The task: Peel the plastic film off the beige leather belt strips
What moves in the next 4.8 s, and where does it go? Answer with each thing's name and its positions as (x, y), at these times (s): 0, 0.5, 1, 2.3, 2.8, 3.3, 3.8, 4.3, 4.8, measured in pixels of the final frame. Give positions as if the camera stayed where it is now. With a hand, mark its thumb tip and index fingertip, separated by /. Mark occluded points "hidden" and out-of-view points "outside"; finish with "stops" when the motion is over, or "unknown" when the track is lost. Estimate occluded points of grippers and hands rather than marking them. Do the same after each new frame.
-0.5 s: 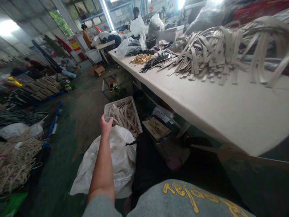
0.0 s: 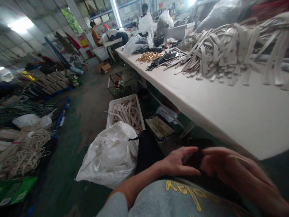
beige leather belt strip: hidden (201, 168) (204, 158) (201, 147) (218, 161) (193, 132) (192, 132) (192, 132) (222, 169)
clear plastic film sleeve: hidden hidden (114, 159) (153, 129) (153, 126) (183, 141) (185, 142) (172, 140) (169, 138)

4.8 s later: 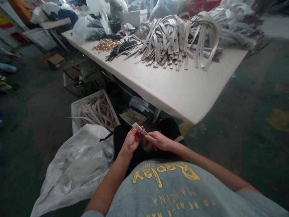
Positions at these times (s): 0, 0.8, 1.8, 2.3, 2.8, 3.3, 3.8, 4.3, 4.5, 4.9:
beige leather belt strip: (176, 140) (157, 136) (157, 132) (188, 136) (155, 131) (163, 145) (161, 143) (161, 141) (156, 139) (137, 131)
clear plastic film sleeve: (138, 127) (139, 131) (139, 131) (144, 130) (145, 129) (147, 129) (149, 130) (156, 130) (152, 134) (136, 130)
left hand: (138, 125)/(139, 127) (143, 130)/(143, 131) (148, 131)/(147, 132) (150, 130)/(149, 131) (149, 129)/(148, 131) (149, 130)/(149, 131) (150, 131)/(150, 132) (157, 137)/(160, 131) (142, 122)/(149, 121) (120, 110)/(123, 108)
right hand: (143, 136)/(145, 145) (152, 139)/(150, 137) (162, 132)/(154, 122) (158, 131)/(152, 123) (161, 133)/(154, 124) (168, 145)/(160, 144) (179, 162)/(171, 161) (165, 143)/(156, 144) (176, 154)/(168, 157) (169, 145)/(166, 151)

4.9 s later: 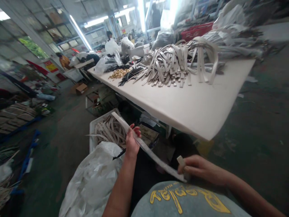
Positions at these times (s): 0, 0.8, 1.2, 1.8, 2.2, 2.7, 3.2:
beige leather belt strip: (147, 149) (172, 156) (162, 156) (92, 126) hidden hidden hidden
clear plastic film sleeve: (145, 148) (175, 160) (165, 160) (92, 126) hidden hidden hidden
clear plastic film sleeve: hidden hidden hidden hidden hidden (106, 160) (147, 148)
left hand: (131, 128)/(132, 126) (171, 148)/(176, 143) (160, 150)/(162, 146) (91, 130)/(88, 126) (103, 173)/(101, 174) (105, 163)/(108, 161) (146, 135)/(148, 133)
right hand: (181, 165)/(179, 172) (161, 141)/(155, 144) (154, 145)/(147, 145) (165, 146)/(160, 142) (170, 153)/(165, 149) (166, 152)/(162, 149) (146, 143)/(142, 144)

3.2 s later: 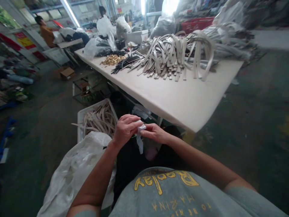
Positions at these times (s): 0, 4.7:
clear plastic film sleeve: (140, 137) (168, 127)
bunch of beige leather strips: (202, 51) (197, 129)
left hand: (139, 125)/(142, 123) (172, 129)/(184, 128)
right hand: (140, 133)/(135, 134) (194, 154)/(194, 156)

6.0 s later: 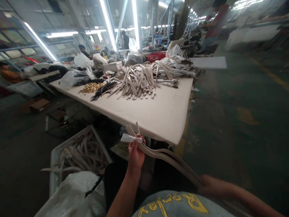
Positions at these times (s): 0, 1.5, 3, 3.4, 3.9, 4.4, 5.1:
clear plastic film sleeve: (130, 139) (125, 155) (127, 159) (128, 159) (128, 159) (134, 158) (136, 158)
bunch of beige leather strips: (169, 158) (147, 164) (145, 162) (150, 162) (153, 158) (152, 161) (151, 159)
beige leather belt strip: hidden hidden (140, 169) (144, 169) (146, 167) (146, 165) (146, 163)
left hand: (136, 139)/(136, 138) (139, 158)/(140, 158) (130, 160)/(130, 162) (133, 160)/(133, 161) (139, 161)/(138, 165) (140, 161)/(140, 163) (139, 159)/(138, 161)
right hand: (200, 195)/(198, 193) (152, 167)/(148, 178) (144, 177)/(145, 173) (151, 176)/(152, 174) (150, 170)/(147, 164) (150, 168)/(144, 162) (151, 166)/(144, 160)

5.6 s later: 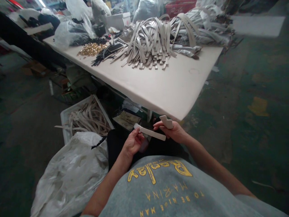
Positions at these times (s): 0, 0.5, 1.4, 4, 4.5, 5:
clear plastic film sleeve: (137, 127) (142, 128) (126, 134) hidden hidden hidden
bunch of beige leather strips: (167, 123) (156, 140) (160, 140) hidden hidden hidden
beige leather belt strip: (152, 133) (146, 131) (126, 134) hidden hidden hidden
left hand: (140, 128)/(139, 130) (146, 131)/(145, 131) (92, 105)/(94, 103) unknown
right hand: (158, 126)/(153, 127) (152, 137)/(147, 136) (156, 147)/(163, 151) unknown

